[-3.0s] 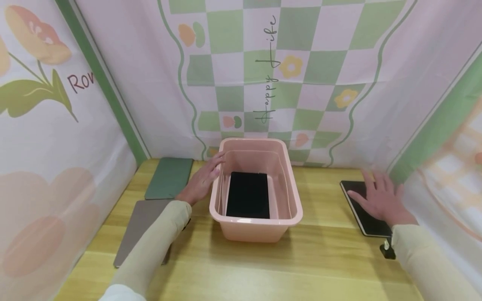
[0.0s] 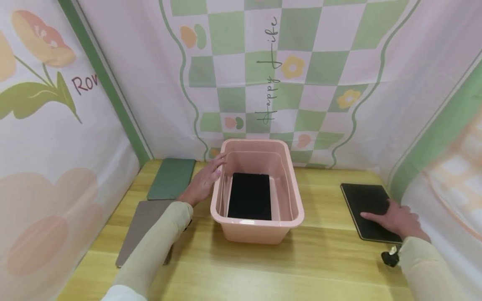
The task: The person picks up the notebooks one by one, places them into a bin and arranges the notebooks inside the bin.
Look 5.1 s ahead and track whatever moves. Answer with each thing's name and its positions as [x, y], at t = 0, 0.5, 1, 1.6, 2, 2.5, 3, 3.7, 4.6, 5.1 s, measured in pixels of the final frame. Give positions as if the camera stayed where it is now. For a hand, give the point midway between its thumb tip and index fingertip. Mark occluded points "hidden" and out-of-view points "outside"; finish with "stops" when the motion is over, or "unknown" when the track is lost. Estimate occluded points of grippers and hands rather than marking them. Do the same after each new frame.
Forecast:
black notebook: [370, 212] [370, 211] [371, 210] [372, 208] [373, 209] [374, 207] [371, 203] [369, 190] [367, 178] [363, 170]
right hand: [388, 205] [390, 204] [392, 205] [394, 207] [394, 205] [396, 202] [397, 196] [395, 179] [394, 166] [392, 158]

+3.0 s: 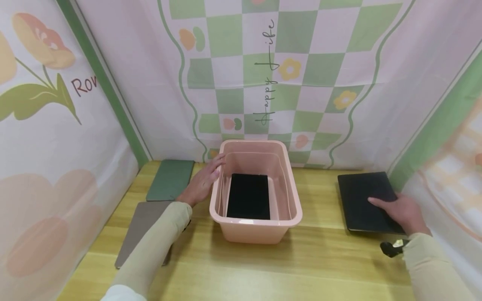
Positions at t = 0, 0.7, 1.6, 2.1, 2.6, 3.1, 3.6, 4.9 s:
black notebook: [368, 202] [366, 190] [364, 177] [360, 170] [358, 161] [351, 155] [342, 148] [315, 140]
right hand: [394, 196] [391, 178] [391, 166] [388, 158] [385, 150] [377, 142] [367, 135] [340, 125]

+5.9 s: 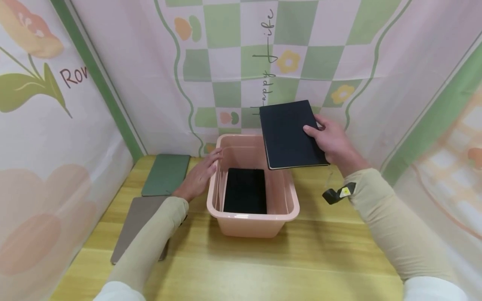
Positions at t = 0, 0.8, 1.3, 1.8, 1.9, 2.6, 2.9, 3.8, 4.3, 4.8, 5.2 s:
black notebook: [291, 135] [272, 140] [264, 144] [257, 151] [256, 152] [251, 158] [247, 163] [244, 169] [244, 171] [243, 174] [242, 177]
right hand: [318, 118] [299, 126] [289, 131] [283, 136] [281, 137] [272, 142] [267, 146] [264, 153] [264, 159] [267, 153] [261, 161]

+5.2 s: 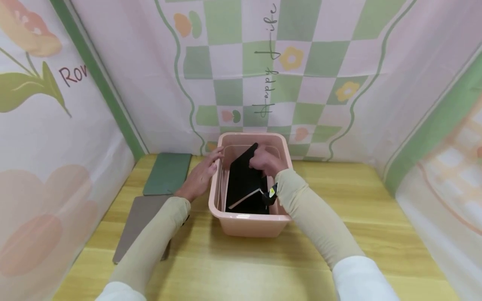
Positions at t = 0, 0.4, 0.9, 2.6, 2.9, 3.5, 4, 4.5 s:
black notebook: [244, 176] [243, 178] [245, 183] [248, 189] stops
left hand: [230, 159] [230, 159] [230, 160] [233, 158] [233, 158] [234, 145] [236, 143] unknown
right hand: [264, 159] [264, 157] [266, 171] [249, 153] [255, 144] [268, 135] [280, 136] [291, 148]

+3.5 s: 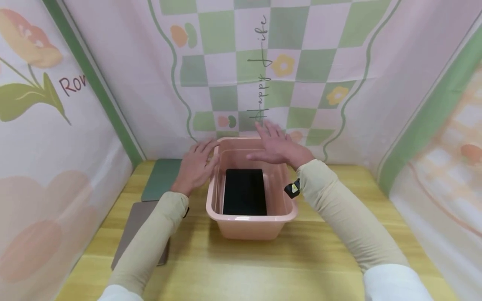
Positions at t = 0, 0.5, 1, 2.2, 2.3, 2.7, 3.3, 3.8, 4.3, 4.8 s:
right hand: [262, 138] [274, 139] [285, 150] [288, 165] [288, 165] [289, 165] stops

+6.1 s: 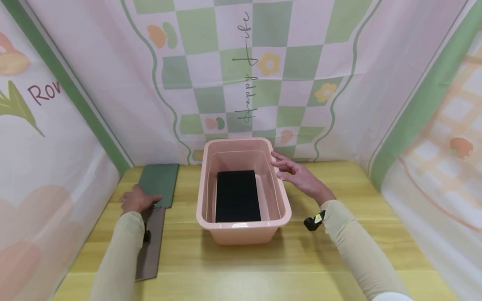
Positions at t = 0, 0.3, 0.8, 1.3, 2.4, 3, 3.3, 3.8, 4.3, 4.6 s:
green notebook: [155, 186] [155, 186] [155, 185] [156, 184] [156, 181] [155, 182] [152, 180] [151, 174] [150, 168] [150, 163]
left hand: [158, 191] [158, 190] [157, 189] [154, 185] [152, 177] [150, 176] [146, 175] [141, 172] [140, 165] [138, 161]

